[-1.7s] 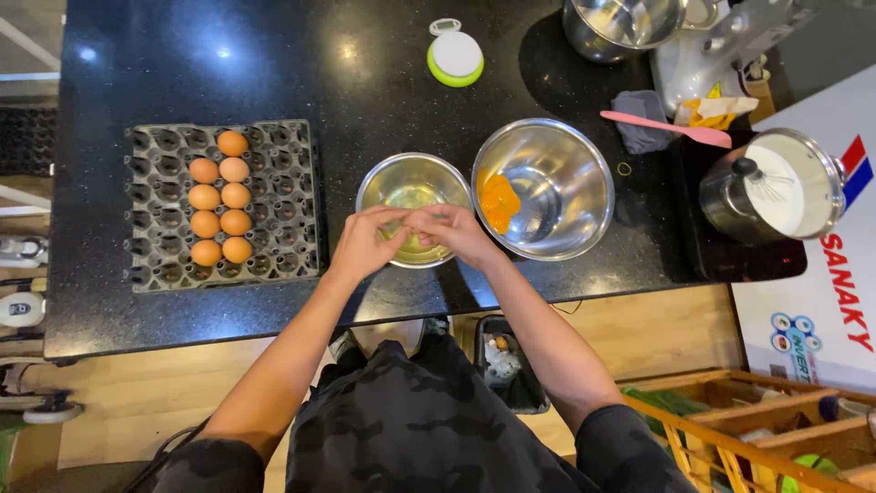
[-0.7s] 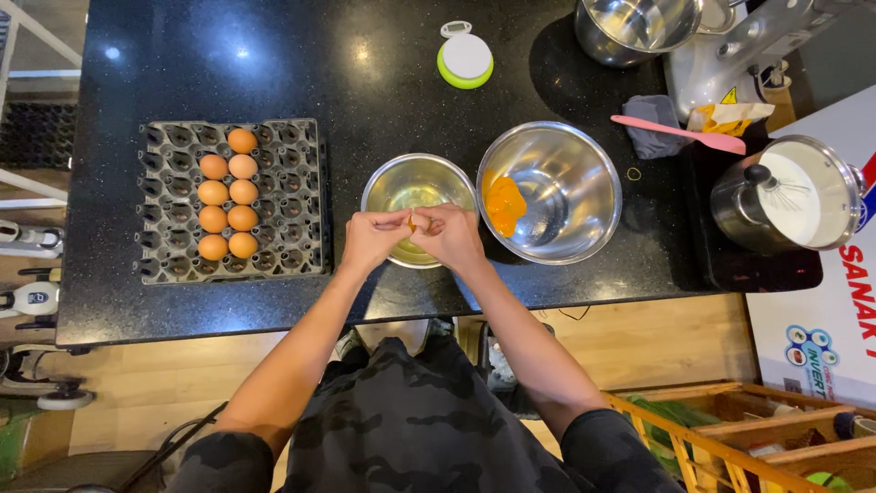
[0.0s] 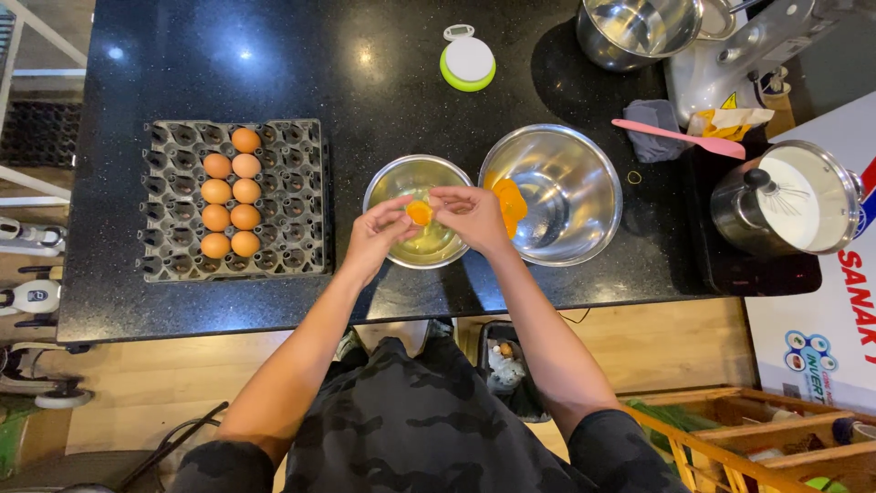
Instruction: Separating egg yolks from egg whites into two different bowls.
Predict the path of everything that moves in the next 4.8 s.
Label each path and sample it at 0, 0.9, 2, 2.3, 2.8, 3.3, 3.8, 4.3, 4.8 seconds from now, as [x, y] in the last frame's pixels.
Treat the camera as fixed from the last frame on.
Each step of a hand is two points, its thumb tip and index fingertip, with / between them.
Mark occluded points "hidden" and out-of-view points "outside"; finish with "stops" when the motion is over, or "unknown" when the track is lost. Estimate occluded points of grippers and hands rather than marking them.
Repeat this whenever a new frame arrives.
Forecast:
brown egg: [423, 211] [423, 203] [438, 195] [434, 192] [423, 192] [432, 201] [435, 192] stops
left hand: [407, 219]/[411, 198] [407, 212]/[407, 187] [419, 198]/[423, 171] [422, 205]/[419, 178] [412, 204]/[409, 178] [419, 212]/[425, 185] [415, 204]/[417, 178] [421, 202]/[419, 176] [412, 200]/[410, 172]
right hand: [436, 211]/[432, 192] [438, 221]/[440, 192] [447, 215]/[453, 187] [441, 208]/[443, 178] [451, 199]/[450, 183] [450, 193]/[437, 192] [458, 187]/[446, 180] stops

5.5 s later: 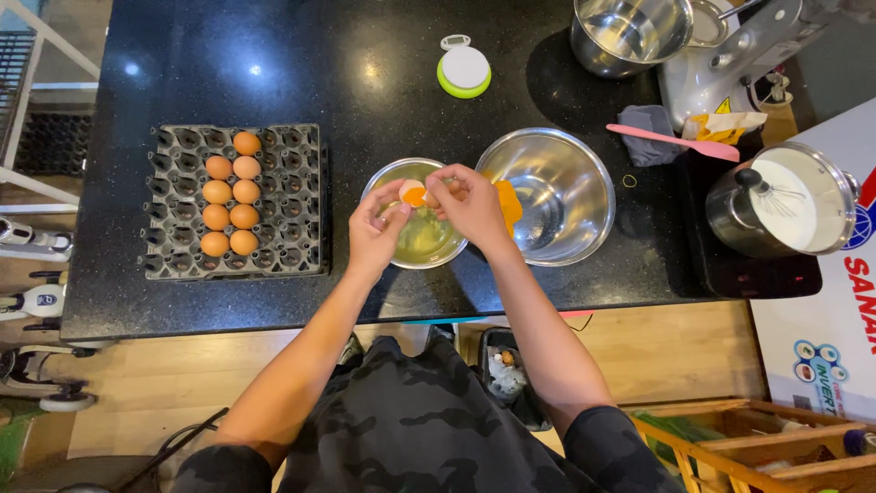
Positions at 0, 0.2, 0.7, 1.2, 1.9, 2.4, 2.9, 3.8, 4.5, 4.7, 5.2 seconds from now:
brown egg: [416, 194] [413, 191] [417, 191] [425, 185] [438, 181] [463, 183] [435, 184] [426, 191] [433, 188] [443, 192] [435, 199]
left hand: [407, 207]/[403, 182] [403, 204]/[398, 179] [405, 204]/[400, 178] [412, 195]/[419, 168] [423, 188]/[431, 160] [431, 196]/[433, 169] [421, 198]/[420, 170] [411, 200]/[409, 173] [401, 200]/[401, 174] [405, 206]/[406, 181] [416, 213]/[420, 187]
right hand: [429, 181]/[429, 180] [435, 188]/[440, 182] [442, 187]/[432, 183] [445, 176]/[435, 173] [459, 174]/[445, 170] [485, 175]/[471, 169] [459, 175]/[446, 169] [446, 186]/[435, 176] [438, 203]/[442, 172] [449, 206]/[450, 174] [443, 210]/[441, 179]

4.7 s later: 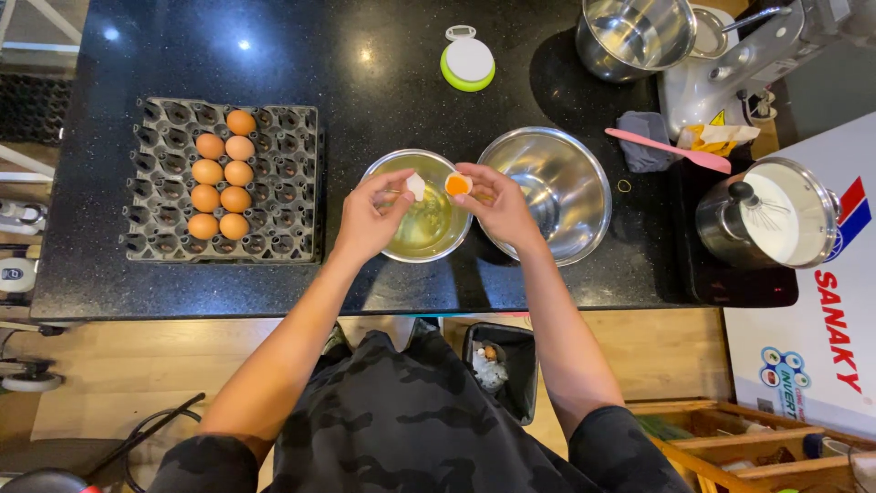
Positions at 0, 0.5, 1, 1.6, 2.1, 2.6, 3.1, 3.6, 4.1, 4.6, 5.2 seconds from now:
brown egg: [449, 185] [441, 191] [430, 201] [428, 200] [426, 202] [516, 192] [599, 283] hidden hidden hidden hidden
brown egg: [239, 122] [239, 122] [239, 122] [239, 122] [239, 122] [239, 122] [239, 122] [341, 182] [452, 248] [455, 229] [420, 223]
left hand: [411, 197]/[413, 172] [421, 205]/[427, 179] [416, 209]/[420, 187] [408, 206]/[414, 185] [419, 206]/[423, 187] [511, 190]/[517, 167] [456, 160]/[447, 117] unknown
right hand: [454, 200]/[456, 168] [448, 203]/[447, 172] [434, 215]/[426, 184] [435, 213]/[429, 182] [498, 208]/[502, 184] [509, 206]/[524, 174] [577, 282]/[595, 266] [599, 295]/[605, 279] [456, 264]/[459, 230] [450, 246]/[451, 220] [427, 220]/[430, 213]

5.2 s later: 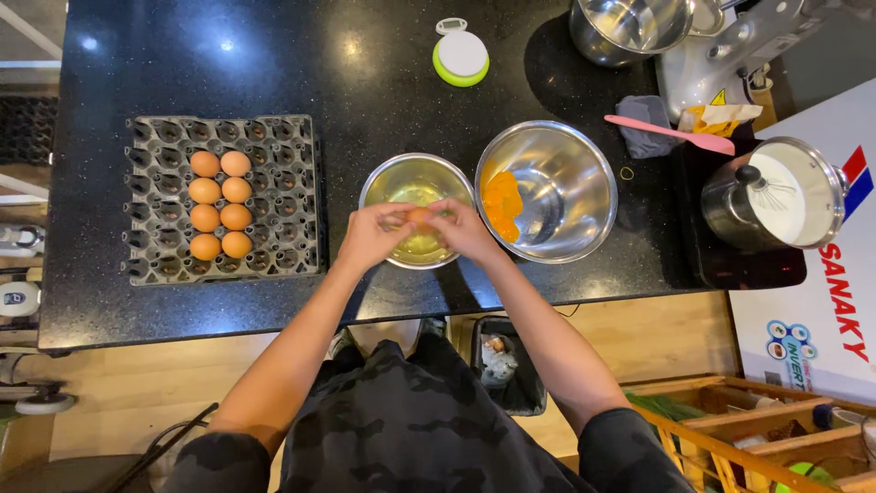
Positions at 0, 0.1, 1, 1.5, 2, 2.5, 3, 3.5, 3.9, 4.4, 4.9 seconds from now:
brown egg: [420, 219] [419, 218] [417, 208] [421, 200] [423, 204] [424, 205] [428, 197] [430, 195] [424, 197] stops
left hand: [414, 226]/[415, 205] [411, 224]/[410, 204] [411, 215]/[407, 198] [403, 210]/[406, 192] [404, 209]/[407, 191] [413, 210]/[415, 189] [423, 203]/[429, 176] [408, 201]/[404, 180] [408, 207]/[405, 187] [399, 201]/[400, 183] [400, 200]/[401, 183]
right hand: [427, 216]/[429, 210] [425, 220]/[425, 210] [420, 216]/[422, 197] [439, 194]/[426, 180] [438, 222]/[435, 192] [435, 226]/[433, 196] [437, 221]/[436, 189] [443, 213]/[444, 182] [437, 212]/[434, 180] [438, 215]/[434, 184] [438, 217]/[438, 187]

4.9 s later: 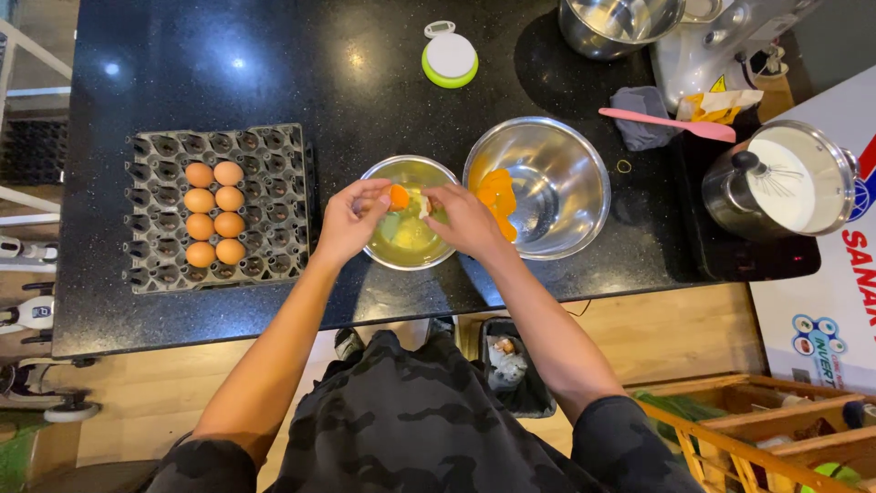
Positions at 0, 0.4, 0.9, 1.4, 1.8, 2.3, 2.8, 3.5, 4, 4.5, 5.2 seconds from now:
brown egg: [407, 199] [409, 198] [428, 182] [565, 178] [534, 179] [568, 223] hidden hidden hidden hidden hidden
pale brown egg: [227, 173] [227, 173] [227, 173] [227, 173] [227, 173] [227, 173] [222, 169] [321, 187] [443, 225] [429, 223] [411, 219]
left hand: [387, 201]/[388, 184] [390, 204]/[392, 183] [410, 185]/[414, 170] [502, 176]/[503, 160] [514, 171]/[515, 158] [480, 177]/[472, 155] [227, 186]/[212, 169] [307, 181]/[306, 153] [403, 224]/[394, 206] [414, 236]/[412, 207] [406, 228]/[402, 206]
right hand: [425, 216]/[424, 186] [424, 218]/[424, 190] [467, 195]/[470, 166] [562, 191]/[576, 168] [541, 201]/[555, 174] [553, 237]/[574, 208] [557, 304]/[581, 287] [432, 238]/[439, 216] [438, 239]/[441, 207] [426, 230]/[431, 201] [408, 227]/[407, 204]

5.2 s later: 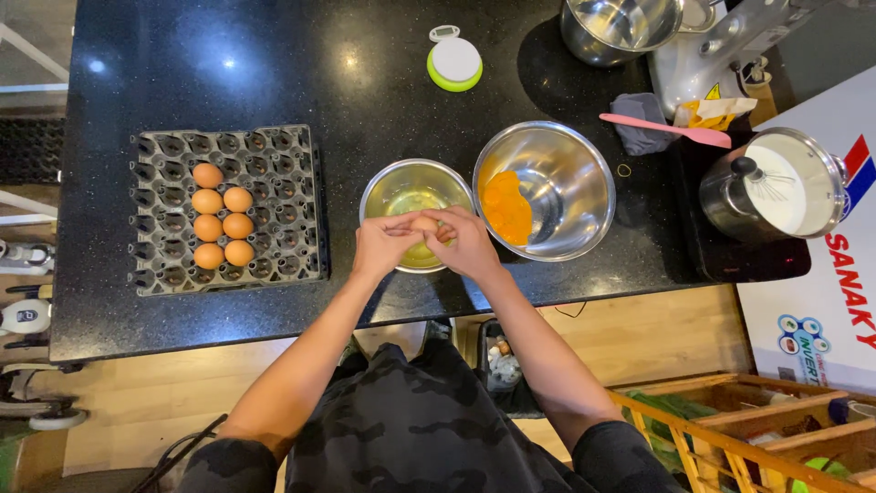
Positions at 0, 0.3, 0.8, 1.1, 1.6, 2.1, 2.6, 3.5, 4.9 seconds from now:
pale brown egg: [423, 225] [424, 224] [427, 227] [425, 220] [426, 211] stops
left hand: [421, 234]/[416, 213] [420, 231]/[414, 212] [422, 234]/[415, 215] [412, 227]/[411, 210] [412, 226]/[411, 203] [405, 221]/[407, 199] [404, 219]/[406, 197] [415, 216]/[416, 193] [412, 218]/[412, 195]
right hand: [425, 234]/[423, 211] [423, 235]/[421, 211] [425, 239]/[424, 215] [433, 226]/[431, 206] [438, 217]/[435, 193] [437, 213]/[435, 191] [441, 208]/[434, 197] [446, 198]/[441, 196] [442, 197]/[432, 192]

